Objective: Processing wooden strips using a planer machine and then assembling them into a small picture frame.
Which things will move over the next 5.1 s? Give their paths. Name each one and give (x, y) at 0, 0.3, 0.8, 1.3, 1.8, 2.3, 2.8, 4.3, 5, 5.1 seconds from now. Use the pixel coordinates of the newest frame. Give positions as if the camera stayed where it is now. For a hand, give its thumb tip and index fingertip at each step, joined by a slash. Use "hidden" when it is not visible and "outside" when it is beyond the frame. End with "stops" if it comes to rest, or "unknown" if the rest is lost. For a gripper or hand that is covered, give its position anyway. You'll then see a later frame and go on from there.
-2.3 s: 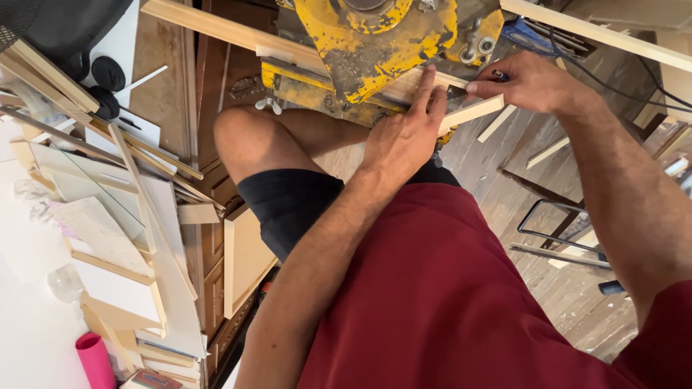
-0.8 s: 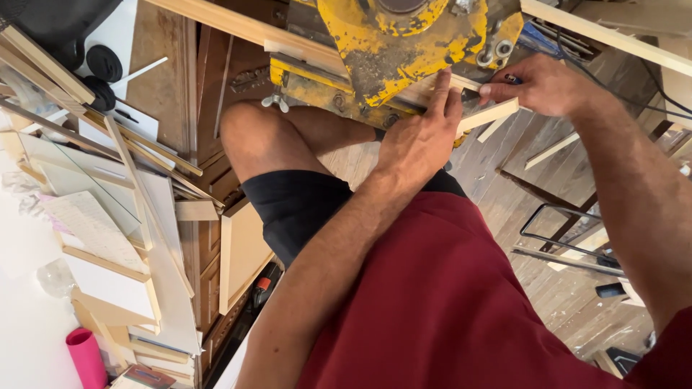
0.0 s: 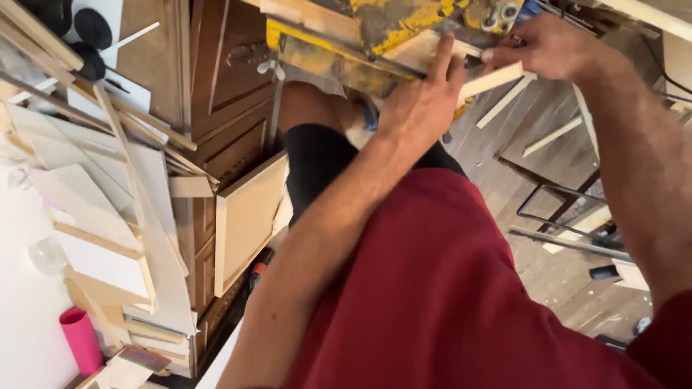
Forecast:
short mitred wooden strip: (490, 80) (494, 128) (346, 138) (286, 235) (291, 216) (305, 159) (296, 157) (473, 111) (481, 92) (482, 92)
slightly longer wooden strip: (465, 49) (485, 56) (439, 186) (370, 233) (365, 227) (363, 138) (319, 150) (474, 61) (465, 49) (464, 48)
blue mechanical pencil: (517, 41) (546, 66) (479, 196) (410, 257) (402, 252) (398, 168) (357, 176) (512, 63) (508, 50) (505, 48)
left hand: (445, 92)/(453, 59) (436, 122)/(463, 100) (375, 180)/(384, 150) (323, 268)/(328, 240) (331, 246)/(327, 222) (295, 175)/(304, 153) (311, 183)/(300, 155) (449, 97)/(458, 66) (450, 91)/(461, 61) (450, 91)/(459, 60)
right hand: (484, 57)/(488, 68) (517, 70)/(513, 86) (453, 197)/(427, 209) (378, 256)/(391, 251) (372, 251)/(375, 240) (358, 178)/(370, 162) (318, 181)/(331, 174) (480, 65)/(488, 84) (475, 52)/(490, 86) (473, 52)/(491, 86)

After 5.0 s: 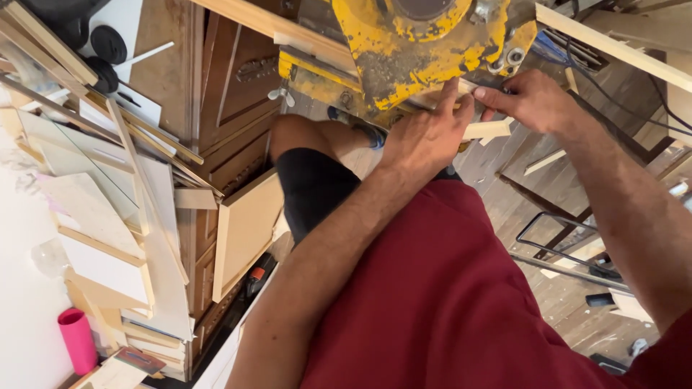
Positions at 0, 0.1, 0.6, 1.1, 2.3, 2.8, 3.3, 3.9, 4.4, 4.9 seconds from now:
short mitred wooden strip: (481, 130) (482, 130) (483, 129) (484, 130) (481, 143) (479, 135) (480, 132) (482, 133) (444, 168) (337, 213)
slightly longer wooden strip: (467, 88) (467, 86) (466, 85) (467, 84) (484, 97) (465, 88) (462, 86) (459, 85) (504, 119) (390, 216)
blue mechanical pencil: (508, 91) (506, 89) (510, 87) hidden (518, 105) (512, 88) (510, 86) (510, 88) (466, 162) (424, 233)
left hand: (451, 126)/(463, 98) (452, 126)/(462, 98) (452, 128)/(468, 98) (456, 121)/(466, 96) (455, 134)/(476, 103) (443, 131)/(463, 101) (444, 133)/(461, 99) (445, 132)/(463, 97) (438, 187)/(446, 154) (373, 240)/(369, 217)
right hand: (476, 91)/(490, 122) (475, 91)/(491, 122) (475, 87)/(491, 120) (479, 88)/(491, 111) (489, 99)/(501, 129) (476, 90)/(493, 119) (470, 88)/(495, 120) (471, 89)/(493, 117) (523, 124)/(499, 157) (392, 235)/(407, 237)

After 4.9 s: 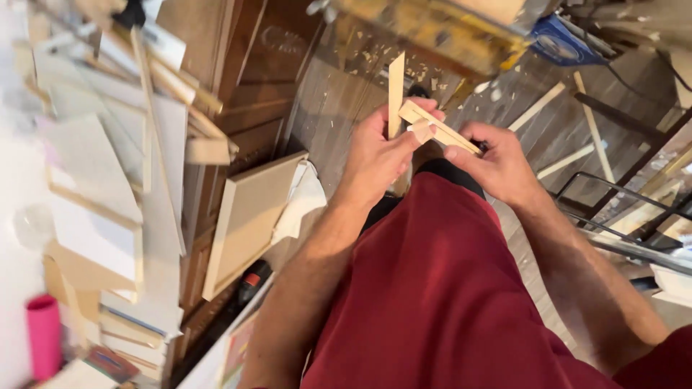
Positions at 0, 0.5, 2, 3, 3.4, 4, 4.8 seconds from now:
short mitred wooden strip: (395, 97) (300, 258) (380, 310) (448, 320) (446, 320) (441, 312) (433, 317)
slightly longer wooden strip: (441, 130) (394, 243) (397, 305) (463, 322) (461, 322) (455, 312) (446, 319)
blue mechanical pencil: (479, 146) (432, 273) (419, 320) (488, 323) (484, 323) (470, 318) (460, 330)
left hand: (434, 127)/(429, 104) (303, 261)/(322, 234) (382, 323)/(379, 306) (450, 325)/(439, 291) (447, 323)/(442, 295) (443, 316)/(430, 284) (449, 348)/(434, 306)
right hand: (442, 151)/(457, 155) (405, 270)/(414, 261) (386, 320)/(399, 319) (459, 320)/(460, 323) (456, 323)/(450, 316) (449, 321)/(465, 318) (438, 335)/(455, 326)

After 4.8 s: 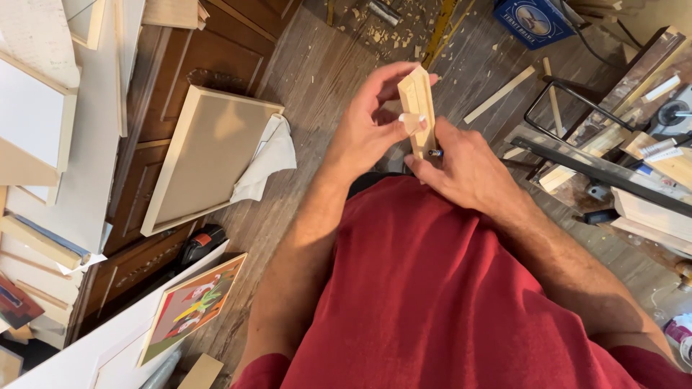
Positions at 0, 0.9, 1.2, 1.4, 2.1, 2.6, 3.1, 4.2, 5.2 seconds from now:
short mitred wooden strip: (411, 113) (422, 125) (413, 139) (418, 148) (452, 139) (429, 122) (425, 135) (420, 144) (415, 126)
slightly longer wooden strip: (425, 113) (433, 129) (421, 141) (409, 135) (435, 141) (415, 134) (412, 143) (411, 157) (403, 137)
blue mechanical pencil: (436, 153) (467, 128) (467, 130) (472, 115) (494, 75) (476, 139) (468, 157) (464, 164) (463, 154)
left hand: (428, 122)/(417, 70) (409, 137)/(414, 122) (400, 155)/(412, 133) (406, 146)/(410, 125) (436, 134)/(443, 61) (423, 119)/(413, 65) (415, 129)/(401, 92) (404, 107)/(405, 102) (409, 87)/(405, 92)
right hand: (412, 159)/(431, 152) (418, 134)/(426, 124) (419, 140)/(423, 135) (418, 127)/(435, 123) (430, 100)/(456, 81) (430, 151)/(431, 144) (425, 161)/(423, 153) (421, 169)/(427, 177) (414, 176)/(428, 180)

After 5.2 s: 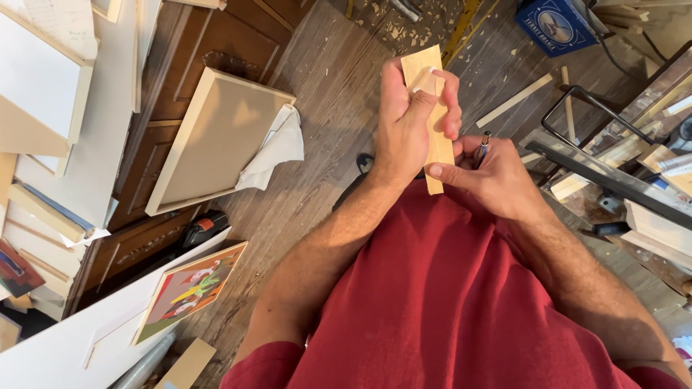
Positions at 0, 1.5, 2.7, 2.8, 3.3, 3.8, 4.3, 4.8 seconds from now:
short mitred wooden strip: (437, 117) (366, 115) (362, 103) (371, 107) (374, 106) (373, 105) (356, 109) (360, 110)
slightly longer wooden strip: (423, 128) (358, 130) (351, 117) (360, 116) (363, 116) (361, 116) (347, 123) (350, 124)
blue mechanical pencil: (481, 150) (427, 145) (420, 126) (419, 152) (421, 154) (424, 154) (435, 154) (425, 156)
left hand: (437, 74)/(430, 80) (333, 49)/(330, 46) (339, 58)/(342, 59) (345, 60)/(345, 60) (350, 62)/(350, 62) (351, 56)/(352, 52) (332, 53)/(324, 50) (336, 55)/(327, 54)
right hand: (430, 169)/(444, 174) (428, 146)/(422, 141) (395, 160)/(400, 138) (384, 169)/(390, 159) (385, 169)/(404, 169) (393, 179)/(396, 163) (440, 149)/(429, 148) (425, 155)/(415, 152)

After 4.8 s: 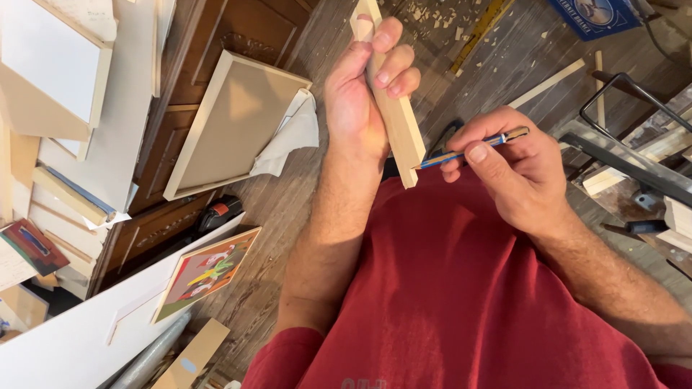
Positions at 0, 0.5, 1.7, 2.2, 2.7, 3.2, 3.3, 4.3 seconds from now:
short mitred wooden strip: (397, 97) (400, 102) (368, 71) outside outside outside outside outside
slightly longer wooden strip: (386, 112) (389, 113) (363, 56) outside outside outside outside outside
blue mechanical pencil: (471, 149) (491, 130) (436, 92) (539, 9) outside outside outside outside
left hand: (374, 36)/(366, 35) (381, 42)/(371, 38) (337, 50)/(318, 46) outside outside outside outside outside
right hand: (472, 148)/(460, 144) (479, 127)/(477, 118) (408, 97)/(401, 79) (518, 10)/(526, 11) outside/(545, 2) outside outside outside

